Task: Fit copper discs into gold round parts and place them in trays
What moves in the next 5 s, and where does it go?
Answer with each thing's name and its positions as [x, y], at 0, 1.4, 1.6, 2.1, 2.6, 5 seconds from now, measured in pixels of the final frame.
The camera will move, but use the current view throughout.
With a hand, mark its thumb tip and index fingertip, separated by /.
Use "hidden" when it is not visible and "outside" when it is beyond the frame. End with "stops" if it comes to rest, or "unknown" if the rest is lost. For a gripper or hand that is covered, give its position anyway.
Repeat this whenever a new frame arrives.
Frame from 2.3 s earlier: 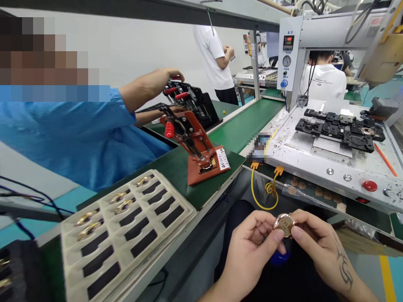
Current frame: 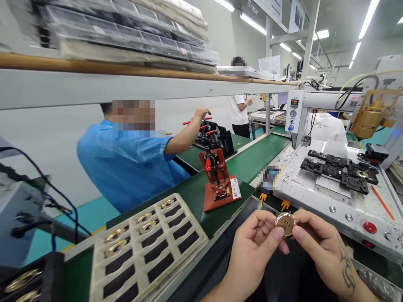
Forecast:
gold round part with copper disc: [286, 223] [278, 218] [278, 218] [278, 217] [278, 218] hidden
left hand: [285, 229]/[278, 230] [277, 220]/[272, 223] stops
right hand: [292, 227]/[285, 232] [284, 222]/[275, 224] [284, 221]/[275, 222] [284, 219]/[278, 220] [284, 218]/[278, 221] outside

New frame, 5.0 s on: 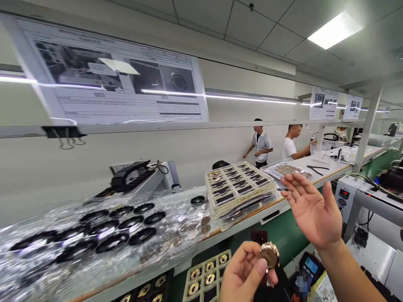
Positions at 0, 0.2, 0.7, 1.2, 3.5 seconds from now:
gold round part with copper disc: hidden [250, 242] [238, 230] [233, 223] hidden
right hand: [325, 177]/[295, 181] [318, 178]/[286, 182] [239, 223]/[240, 224] [230, 216]/[236, 222] [223, 137]/[226, 137]

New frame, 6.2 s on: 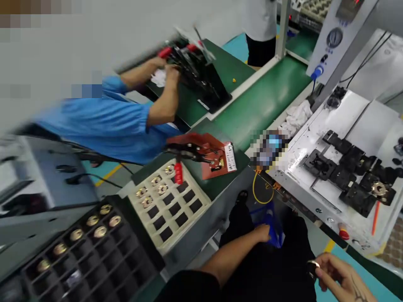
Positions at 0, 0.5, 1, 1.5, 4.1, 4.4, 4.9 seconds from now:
gold round part with copper disc: [312, 268] [284, 235] [278, 237] [263, 260] outside hidden hidden
gold round part: [162, 190] [162, 190] [162, 190] [162, 190] [206, 218] [262, 269] [333, 256]
blue plastic stool: [269, 225] [269, 223] [269, 222] [257, 259] hidden hidden hidden
right hand: [313, 262]/[313, 275] [286, 232]/[286, 239] [283, 234]/[281, 230] [269, 244]/[269, 237] unknown

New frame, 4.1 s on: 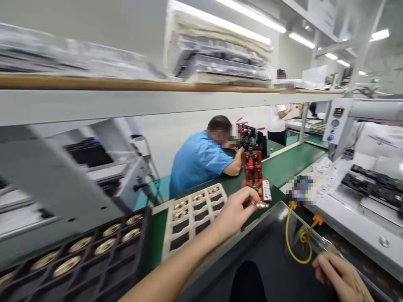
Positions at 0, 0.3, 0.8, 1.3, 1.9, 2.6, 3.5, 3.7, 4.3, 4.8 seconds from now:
gold round part: [261, 204] [331, 234] outside outside outside outside outside stops
gold round part: outside outside outside outside outside [397, 178] [368, 243] [371, 257] [325, 257] [327, 251]
left hand: [255, 202]/[255, 204] [321, 224]/[334, 233] [395, 223]/outside outside outside outside [363, 248]/[373, 237] [369, 264]/[378, 250] [322, 266]/[326, 252] [325, 262]/[329, 249]

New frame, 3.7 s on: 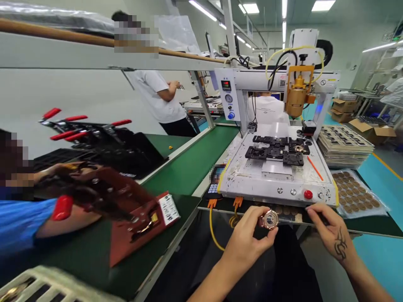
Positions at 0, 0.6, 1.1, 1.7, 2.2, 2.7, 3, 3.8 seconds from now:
gold round part: [270, 220] [249, 236] [251, 229] [252, 230] [258, 236] [256, 242] [256, 244] [257, 250]
copper disc: hidden hidden hidden hidden [280, 235] [275, 239] [274, 243] [259, 253]
left hand: [270, 226]/[272, 213] [249, 246]/[249, 232] [251, 240]/[251, 227] [253, 238]/[253, 228] [264, 243]/[259, 229] [251, 241]/[258, 230] [250, 244]/[258, 231] [251, 250]/[260, 235]
right hand: [312, 208]/[309, 209] [269, 222]/[264, 223] [256, 219]/[254, 215] [265, 239]/[261, 242] [279, 229]/[280, 233] [275, 231]/[281, 242] [273, 234]/[280, 249] [261, 246]/[268, 255]

